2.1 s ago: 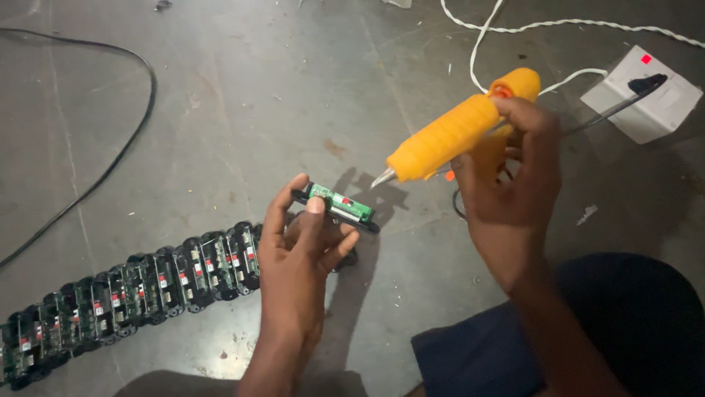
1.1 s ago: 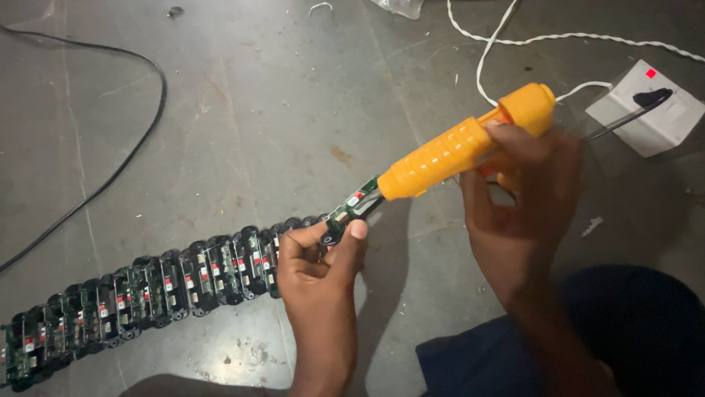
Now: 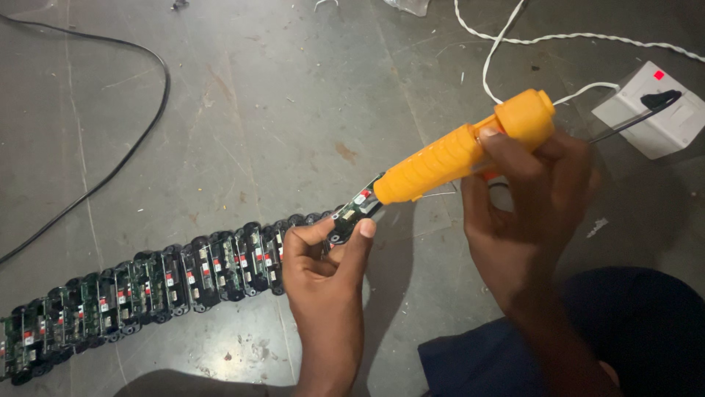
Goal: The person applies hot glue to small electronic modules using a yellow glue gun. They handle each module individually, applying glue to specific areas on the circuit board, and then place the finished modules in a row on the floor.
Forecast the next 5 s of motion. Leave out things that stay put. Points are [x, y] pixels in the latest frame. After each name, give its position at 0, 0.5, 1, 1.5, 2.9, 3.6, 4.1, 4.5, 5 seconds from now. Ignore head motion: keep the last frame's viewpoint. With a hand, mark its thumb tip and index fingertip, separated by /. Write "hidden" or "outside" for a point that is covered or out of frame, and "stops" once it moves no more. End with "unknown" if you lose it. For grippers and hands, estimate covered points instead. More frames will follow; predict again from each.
yellow hot glue gun: [470, 151] [474, 150] [482, 145] [476, 148] [545, 134] [477, 142] [473, 147] [475, 149] [479, 145]
green circuit board module with black faceplate: [356, 210] [355, 209] [356, 209] [356, 209] [347, 205] [337, 204] stops
left hand: [364, 227]/[339, 226] [361, 227]/[339, 227] [364, 229]/[336, 226] [362, 231]/[333, 225] [332, 219]/[313, 198] [322, 216]/[309, 200] stops
right hand: [471, 167]/[490, 139] [477, 162]/[488, 135] [483, 168]/[497, 130] [482, 174]/[488, 137] [527, 137]/[581, 117] [476, 169]/[495, 129] [473, 170]/[493, 137] [476, 172]/[490, 137] [475, 167]/[497, 133]

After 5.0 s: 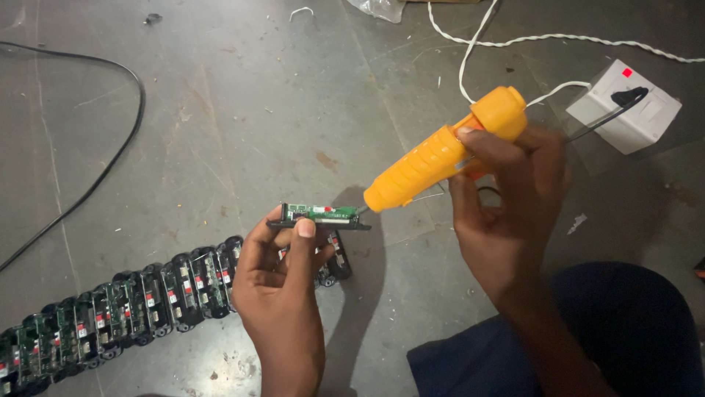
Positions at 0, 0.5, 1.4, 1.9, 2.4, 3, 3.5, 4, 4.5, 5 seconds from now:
yellow hot glue gun: [452, 149] [454, 147] [448, 153] [451, 149] [503, 128] [458, 147] [442, 155] [434, 161] [437, 159] [442, 157]
green circuit board module with black faceplate: [319, 216] [322, 216] [317, 215] [316, 218] [339, 224] [363, 235] [380, 241] stops
left hand: [304, 226]/[290, 210] [306, 225]/[291, 207] [301, 226]/[286, 210] [300, 226]/[285, 208] [322, 234]/[298, 214] [351, 238]/[328, 212] [362, 239]/[350, 217] [363, 240]/[353, 220] stops
right hand: [451, 171]/[467, 137] [457, 169]/[471, 133] [455, 172]/[461, 139] [459, 171]/[466, 137] [483, 153]/[524, 110] [451, 171]/[478, 121] [448, 176]/[457, 131] [446, 178]/[446, 141] [453, 181]/[448, 144] [453, 178]/[453, 140]

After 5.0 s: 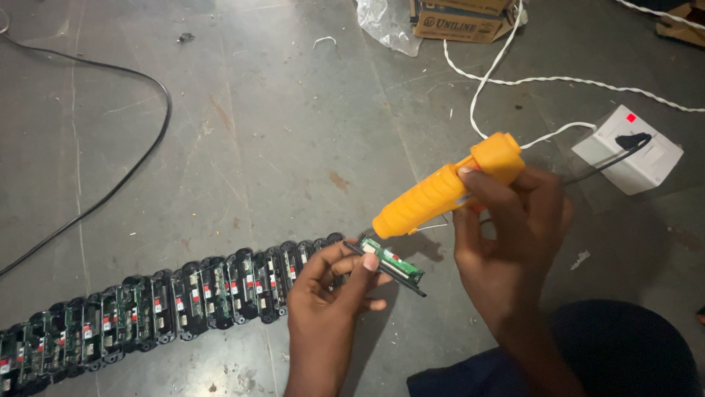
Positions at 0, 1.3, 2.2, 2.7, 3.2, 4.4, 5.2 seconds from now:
yellow hot glue gun: [453, 187] [440, 193] [467, 176] [451, 178] hidden [439, 171] [430, 172]
green circuit board module with black faceplate: [389, 265] [386, 266] [379, 263] [379, 282] [403, 284] [362, 255] [362, 259]
left hand: [370, 259]/[363, 244] [366, 256]/[358, 237] [361, 257]/[355, 243] [372, 272]/[356, 249] [395, 289]/[380, 269] [354, 255]/[363, 227] [383, 295]/[366, 232]
right hand: [461, 207]/[465, 173] [450, 215]/[451, 179] [456, 190]/[485, 156] [446, 201]/[471, 163] unknown

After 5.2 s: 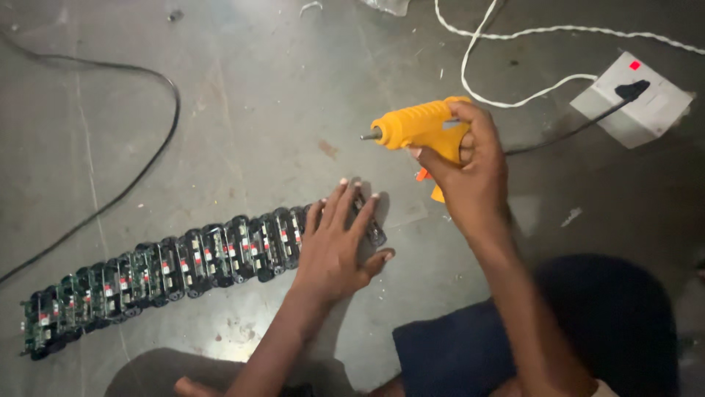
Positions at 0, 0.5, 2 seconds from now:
yellow hot glue gun: [431, 130] [422, 140] [417, 143]
green circuit board module with black faceplate: [369, 221] [365, 228] [354, 217]
left hand: [391, 255]/[372, 194] [384, 257]/[366, 181] [366, 233]/[346, 186]
right hand: [417, 151]/[447, 106] [410, 159]/[435, 112] [418, 153]/[457, 128]

